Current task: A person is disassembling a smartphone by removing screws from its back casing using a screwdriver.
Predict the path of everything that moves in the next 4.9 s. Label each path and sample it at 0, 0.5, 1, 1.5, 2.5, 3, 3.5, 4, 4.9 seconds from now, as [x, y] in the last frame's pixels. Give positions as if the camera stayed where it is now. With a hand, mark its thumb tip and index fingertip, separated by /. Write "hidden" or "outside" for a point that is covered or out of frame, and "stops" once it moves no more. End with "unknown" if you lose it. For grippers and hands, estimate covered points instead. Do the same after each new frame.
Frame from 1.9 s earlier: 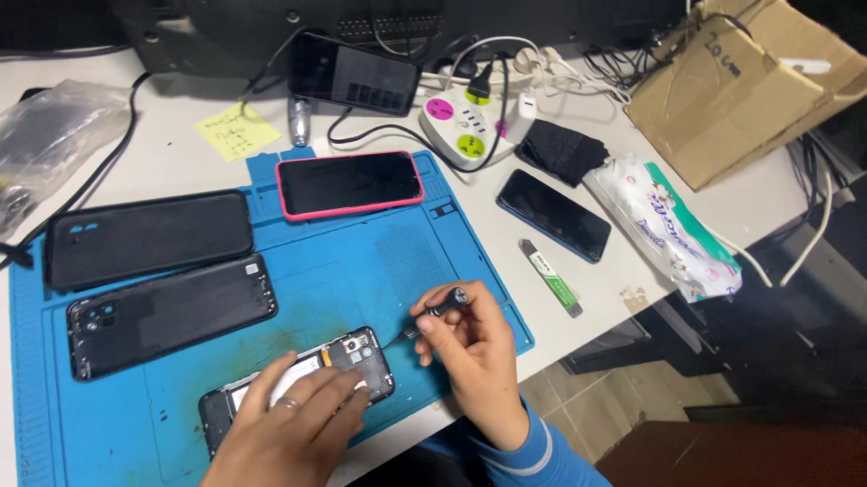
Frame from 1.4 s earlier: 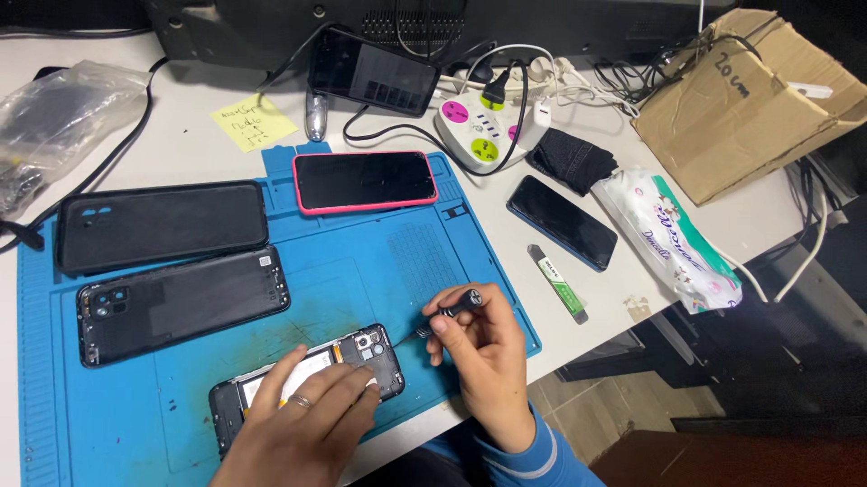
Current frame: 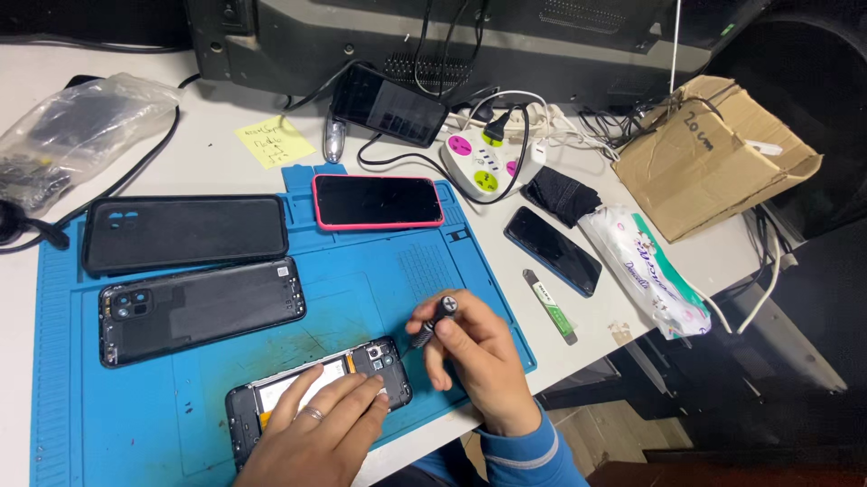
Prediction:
right hand: [439, 321]/[424, 317] [427, 325]/[456, 327] [427, 326]/[434, 316] [445, 315]/[427, 300] [439, 326]/[429, 327] [427, 334]/[420, 308] [417, 336]/[450, 338] [436, 333]/[417, 328] [431, 336]/[411, 336]

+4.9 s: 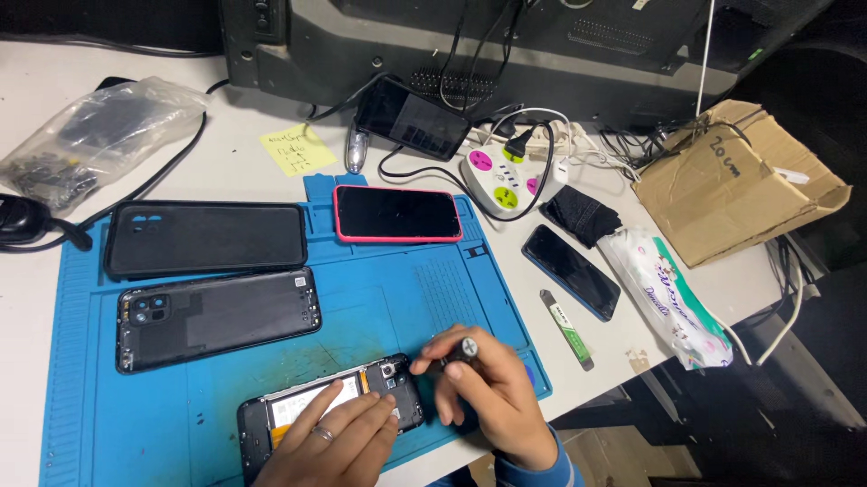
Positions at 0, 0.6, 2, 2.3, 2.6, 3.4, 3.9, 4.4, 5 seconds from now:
black precision screwdriver with silver cap: [448, 358] [450, 336] [456, 342] [466, 340] [469, 348] [465, 350] [455, 349] [465, 343] [459, 346]
right hand: [451, 359]/[430, 357] [436, 344]/[438, 343] [442, 351]/[439, 341] [447, 343]/[451, 335] [473, 331]/[457, 334] [467, 337]/[453, 339] [450, 353]/[448, 350] [451, 346]/[466, 345] [449, 347]/[461, 345]

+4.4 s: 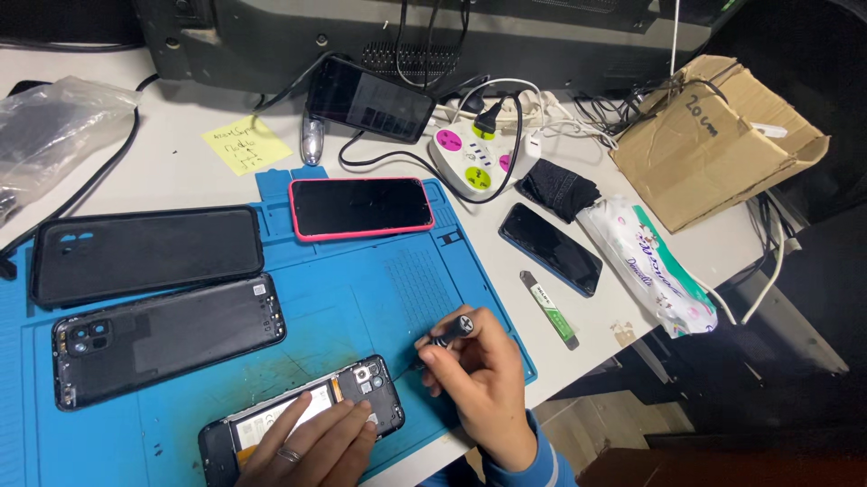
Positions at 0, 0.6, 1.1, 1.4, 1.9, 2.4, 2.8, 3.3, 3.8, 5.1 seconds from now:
black precision screwdriver with silver cap: [440, 341] [434, 345] [431, 351] [425, 361] [426, 352] [427, 352] [427, 352] [422, 363] stops
right hand: [425, 346]/[441, 343] [423, 347]/[437, 344] [417, 355]/[427, 347] [435, 361]/[418, 348] [434, 348]/[423, 342] [437, 347]/[424, 342] [436, 349]/[423, 343] [426, 361]/[421, 362] [411, 361]/[429, 364] [413, 362]/[404, 356]

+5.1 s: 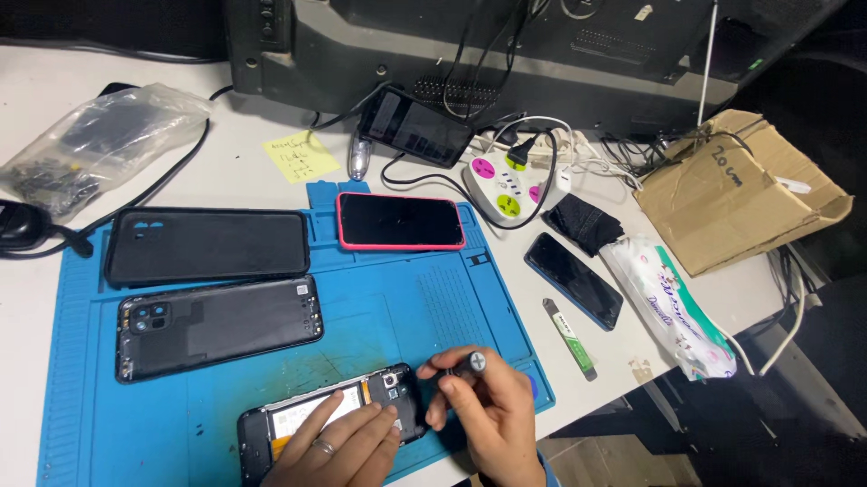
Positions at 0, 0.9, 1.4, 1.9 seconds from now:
black precision screwdriver with silver cap: [455, 372] [463, 372] [466, 359] [439, 340]
left hand: [399, 462]/[401, 431] [397, 456]/[399, 433] [383, 454]/[395, 434] [382, 457]/[395, 431]
right hand: [446, 374]/[437, 368] [449, 377]/[456, 371] [459, 362]/[452, 355] [420, 397]/[428, 384]

